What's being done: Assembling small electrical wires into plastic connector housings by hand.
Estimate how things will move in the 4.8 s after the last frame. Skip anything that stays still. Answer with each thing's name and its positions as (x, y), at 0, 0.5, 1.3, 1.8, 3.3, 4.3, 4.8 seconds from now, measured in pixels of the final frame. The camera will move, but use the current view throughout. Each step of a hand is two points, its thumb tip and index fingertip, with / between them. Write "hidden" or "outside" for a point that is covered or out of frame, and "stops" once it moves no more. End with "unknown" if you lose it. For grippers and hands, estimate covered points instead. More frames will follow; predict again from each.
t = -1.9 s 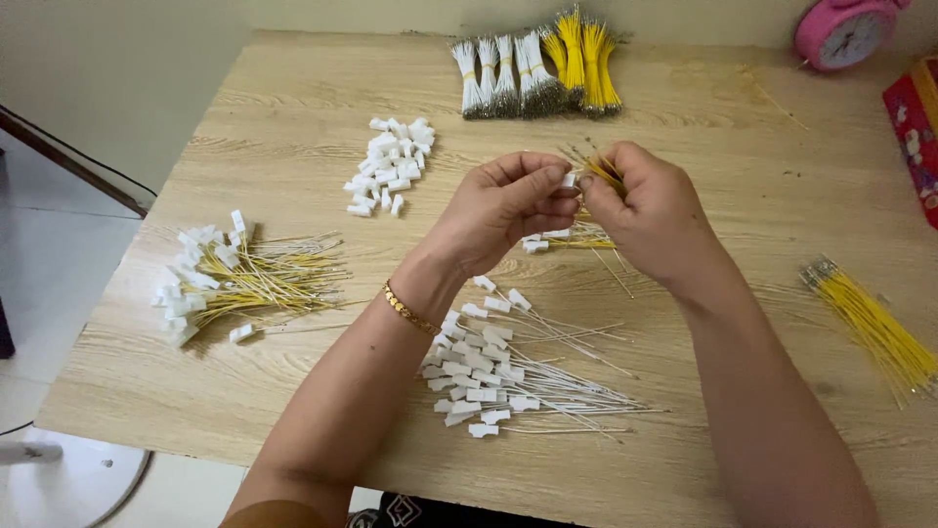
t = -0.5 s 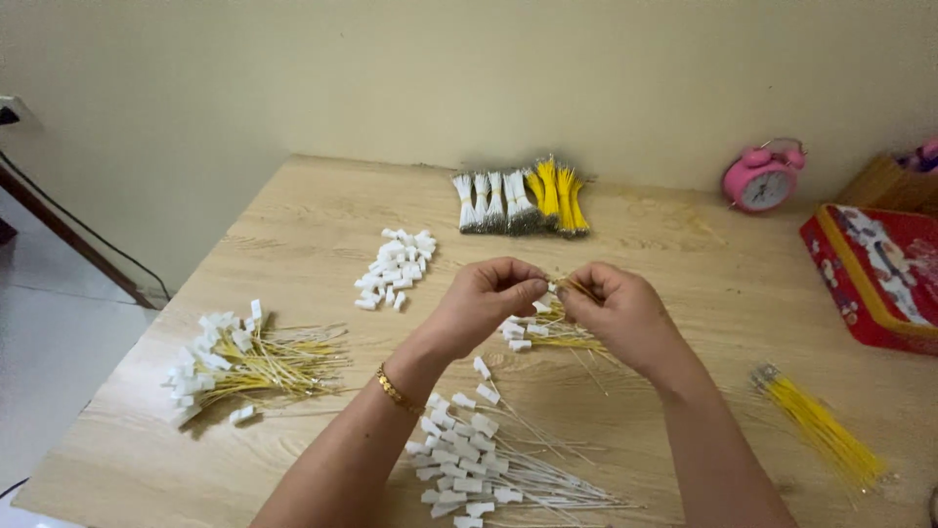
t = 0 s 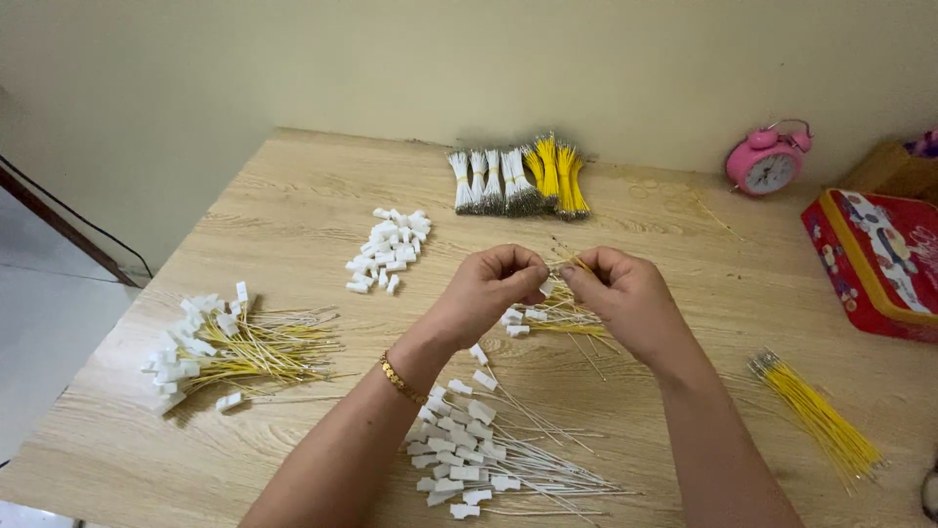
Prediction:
small bunch of yellow wires: (580, 267) (580, 269) (588, 272) (590, 276) (642, 237) (594, 273) (590, 275)
white connector with white wire: (548, 271) (549, 271) (541, 269) (542, 273) (518, 305) hidden hidden
white connector with white wire: (484, 380) (484, 380) (484, 380) (484, 380) (484, 380) (566, 279) (553, 272)
left hand: (543, 274)/(544, 272) (540, 269)/(543, 268) (526, 253)/(533, 254) (525, 255)/(531, 257) (521, 315)/(525, 296) (544, 268)/(548, 268) (530, 246)/(542, 263)
right hand: (569, 279)/(567, 283) (567, 280)/(565, 283) (569, 290)/(572, 286) (571, 291)/(572, 291) (634, 248)/(630, 236) (577, 289)/(573, 282) (577, 288)/(576, 287)

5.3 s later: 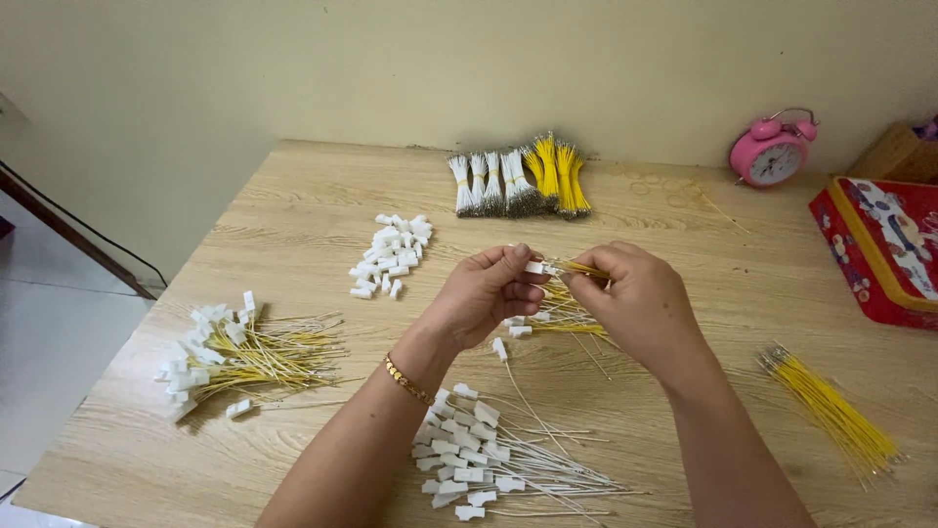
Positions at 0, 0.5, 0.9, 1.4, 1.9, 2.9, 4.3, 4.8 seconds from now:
small bunch of yellow wires: (585, 270) (578, 272) (572, 271) (601, 254) (598, 265) (589, 267) (581, 279) (586, 270)
white connector with white wire: (500, 349) (500, 349) (500, 349) (500, 349) (522, 306) (543, 268) hidden hidden
white connector with white wire: (465, 390) (465, 390) (465, 390) (465, 390) (465, 390) (465, 390) (474, 383) (532, 268)
left hand: (518, 245)/(531, 260) (526, 250)/(535, 267) (533, 254)/(539, 266) (523, 347)/(531, 330) (512, 314)/(517, 307) (529, 257)/(534, 254) (468, 392)/(471, 379) (539, 283)/(531, 254)
right hand: (572, 284)/(570, 281) (564, 282)/(559, 281) (570, 283)/(561, 285) (602, 260)/(597, 259) (575, 277)/(572, 270) (568, 286)/(567, 281) (581, 272)/(571, 253) (562, 277)/(560, 271)

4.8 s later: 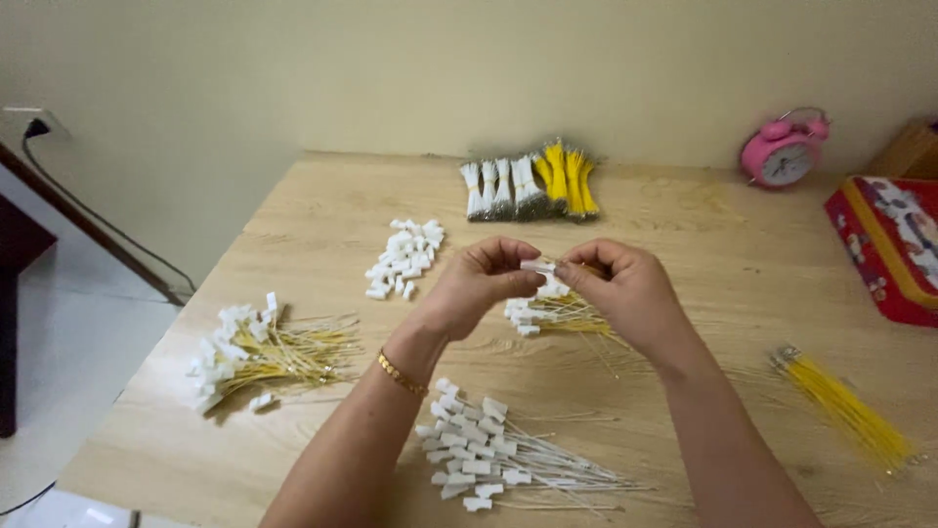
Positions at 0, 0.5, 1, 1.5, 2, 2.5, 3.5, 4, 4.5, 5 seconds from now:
white connector with white wire: (494, 409) (494, 409) (494, 409) (494, 409) (494, 409) (494, 409) (494, 409) (498, 397) (502, 385) (506, 375)
left hand: (542, 282)/(535, 254) (526, 263)/(532, 253) (525, 263)/(531, 251) (530, 270)/(534, 259) (530, 271)/(534, 261) (526, 266)/(529, 259) (530, 282)/(531, 262) (501, 418)/(504, 414) (516, 393)/(513, 386) (510, 384)/(512, 375)
right hand: (562, 275)/(561, 270) (570, 278)/(568, 271) (577, 277)/(568, 275) (573, 280)/(565, 281) (573, 283)/(565, 283) (561, 282)/(555, 280) (557, 282)/(554, 286) (581, 265)/(582, 235) (565, 282)/(558, 277) (563, 284)/(555, 282)

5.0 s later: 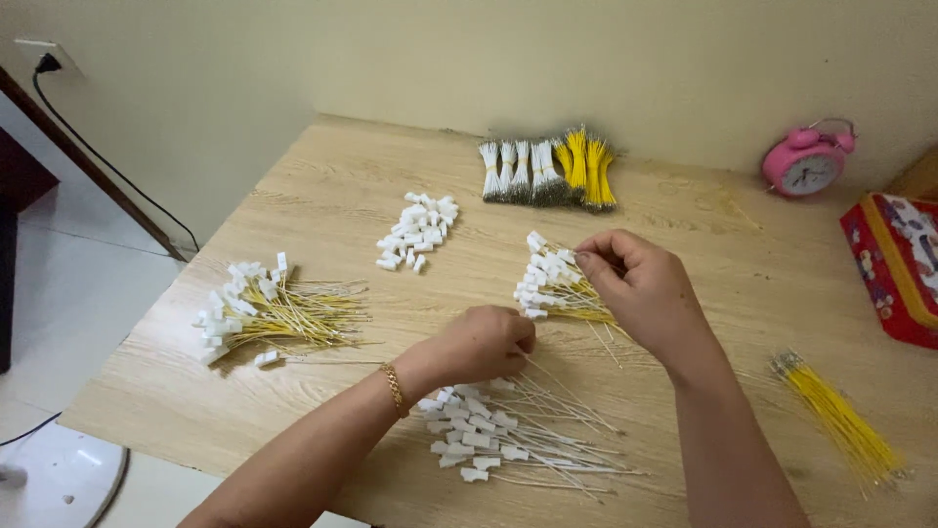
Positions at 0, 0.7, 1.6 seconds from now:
white connector with white wire: (519, 352) (559, 236) (569, 244)
left hand: (518, 362)/(520, 353) (549, 235)/(559, 217) (556, 243)/(568, 240)
right hand: (587, 265)/(578, 263) (593, 253)/(591, 249) (597, 259)/(592, 254)

